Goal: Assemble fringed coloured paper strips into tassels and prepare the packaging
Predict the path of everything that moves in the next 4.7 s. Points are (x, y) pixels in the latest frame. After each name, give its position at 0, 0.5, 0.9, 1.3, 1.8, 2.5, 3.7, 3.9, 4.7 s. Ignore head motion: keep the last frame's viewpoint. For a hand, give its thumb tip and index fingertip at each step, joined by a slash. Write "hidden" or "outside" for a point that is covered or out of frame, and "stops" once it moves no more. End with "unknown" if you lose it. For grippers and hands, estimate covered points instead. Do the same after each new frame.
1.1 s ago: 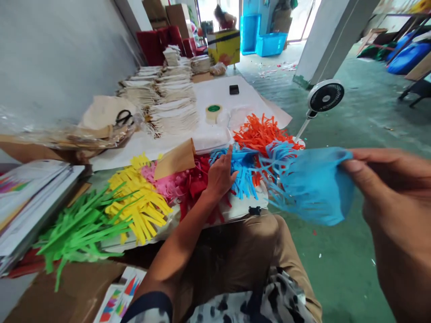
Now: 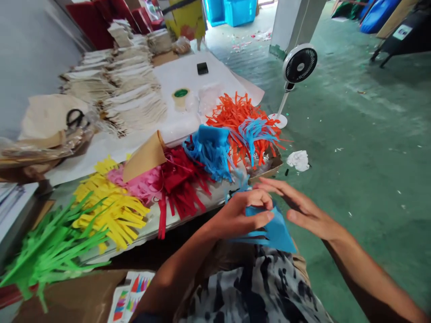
blue fringed tissue paper sheet: (268, 226) (243, 208) (247, 193) (245, 189) (241, 185) (240, 184) (245, 181) (246, 182) (239, 185)
left hand: (276, 217)/(270, 216) (225, 194)/(225, 184) (252, 212)/(249, 187) (240, 202)/(247, 191) (231, 189)/(229, 194) (229, 182)/(225, 187) (245, 203)/(250, 187) (244, 206)/(251, 188) (225, 195)/(228, 189)
right hand: (283, 216)/(264, 179) (254, 192)/(262, 195) (250, 179)/(252, 174) (255, 204)/(244, 190) (251, 182)/(254, 184) (249, 179)/(255, 180) (263, 197)/(249, 189) (270, 191)/(268, 191) (261, 192)/(245, 188)

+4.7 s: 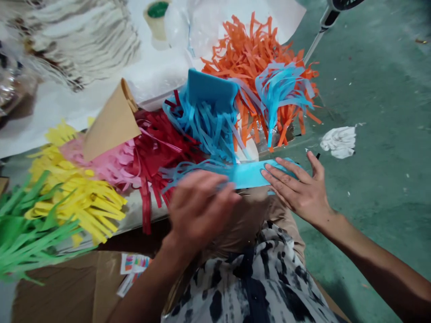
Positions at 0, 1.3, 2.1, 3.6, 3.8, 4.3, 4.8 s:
blue fringed tissue paper sheet: (249, 175) (254, 175) (252, 172) (259, 176) (256, 176) (259, 174) (247, 179)
left hand: (229, 191)/(234, 185) (238, 177)/(235, 179) (237, 172)/(230, 172) (244, 182)/(241, 184) (239, 179)/(236, 183) (244, 177)/(252, 171) (218, 187)/(230, 186)
right hand: (278, 185)/(256, 178) (272, 169)/(277, 169) (270, 167)/(278, 165) (277, 176)/(276, 173) (274, 174)/(277, 172) (272, 173)/(272, 164) (283, 188)/(270, 180)

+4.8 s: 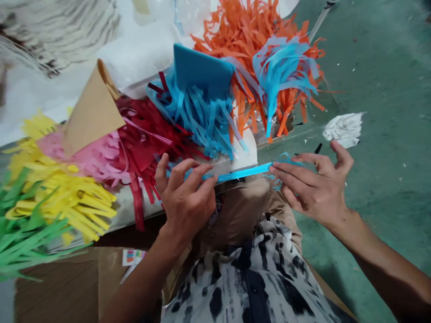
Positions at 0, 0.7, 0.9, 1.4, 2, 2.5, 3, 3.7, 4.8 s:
blue fringed tissue paper sheet: (244, 172) (253, 169) (251, 169) (252, 168) (253, 183) (259, 246) (291, 251) (212, 237) (152, 217)
left hand: (212, 181)/(225, 181) (246, 174)/(245, 175) (240, 171)/(236, 173) (232, 170)/(235, 164) (242, 192)/(253, 188) (293, 237)/(279, 227) (300, 216)/(283, 205) (220, 206)/(215, 179) (156, 207)/(165, 206)
right hand: (282, 181)/(268, 173) (266, 169)/(266, 167) (265, 166)/(268, 164) (273, 161)/(278, 158) (265, 185)/(254, 186) (303, 207)/(290, 212) (314, 197)/(306, 207) (211, 166)/(201, 172) (150, 171)/(158, 169)

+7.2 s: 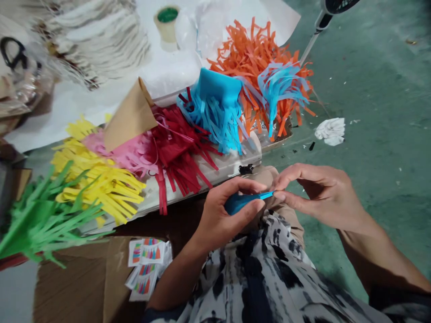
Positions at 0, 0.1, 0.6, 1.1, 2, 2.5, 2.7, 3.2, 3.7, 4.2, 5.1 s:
blue fringed tissue paper sheet: (242, 202) (241, 200) (250, 198) (265, 182) (252, 101) stops
red fringed tissue paper sheet: hidden hidden hidden hidden hidden hidden hidden (187, 150) (187, 150) (187, 150) (168, 141)
left hand: (263, 201)/(263, 191) (261, 199)/(260, 187) (269, 194)/(270, 192) (259, 190)/(258, 198) (201, 193)/(205, 195) (175, 162)/(177, 155) (173, 162)/(174, 153) (158, 165)/(162, 160) (167, 164)/(167, 153) (155, 169)/(146, 149) (161, 153)/(164, 146)
right hand: (276, 198)/(278, 192) (276, 197)/(277, 191) (272, 190)/(274, 191) (274, 190)/(266, 181) (262, 136)/(263, 127) (195, 99)/(201, 102) (171, 91)/(176, 92) (289, 118)/(294, 118) (306, 136)/(311, 130) (178, 151)/(172, 153) (128, 124)/(129, 130)

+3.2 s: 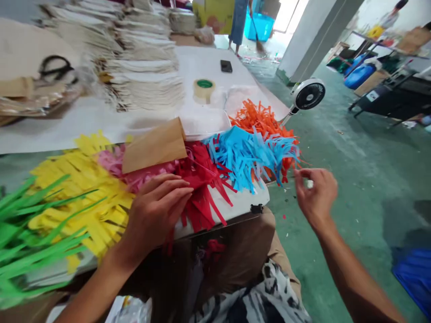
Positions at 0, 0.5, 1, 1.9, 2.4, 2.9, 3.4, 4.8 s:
red fringed tissue paper sheet: (199, 179) (199, 179) (199, 179) (193, 173) (236, 194) (306, 229) (280, 274) (259, 214)
left hand: (187, 196)/(193, 191) (193, 195)/(196, 185) (176, 199)/(177, 178) (188, 184)/(190, 177) (187, 197)/(182, 180) (357, 255)/(353, 246) (327, 276)/(307, 263) (258, 221)/(258, 219)
right hand: (295, 172)/(297, 173) (305, 187)/(307, 183) (203, 184)/(195, 185) (186, 158)/(183, 163) unknown

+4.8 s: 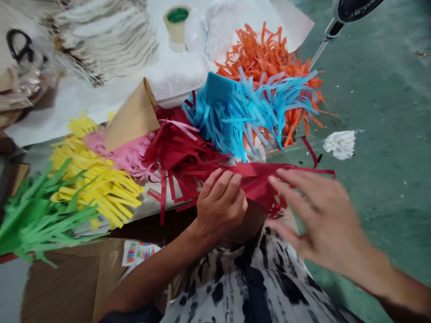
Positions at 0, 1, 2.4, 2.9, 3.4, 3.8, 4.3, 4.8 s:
red fringed tissue paper sheet: (255, 184) (250, 179) (248, 185) (248, 187) (246, 179) (244, 174) (243, 175) (240, 175)
left hand: (243, 193)/(244, 191) (231, 191)/(238, 186) (233, 198)/(241, 192) (227, 196)/(239, 185) (227, 192)/(238, 184) (228, 184)/(229, 186) (227, 176)/(223, 181) (224, 173)/(219, 180)
right hand: (270, 208)/(272, 174) (274, 185)/(265, 181) (272, 191)/(263, 185) (272, 188)/(261, 187) (271, 189)/(260, 178) (265, 175)/(267, 180) (256, 167)/(263, 172) (254, 168)/(264, 172)

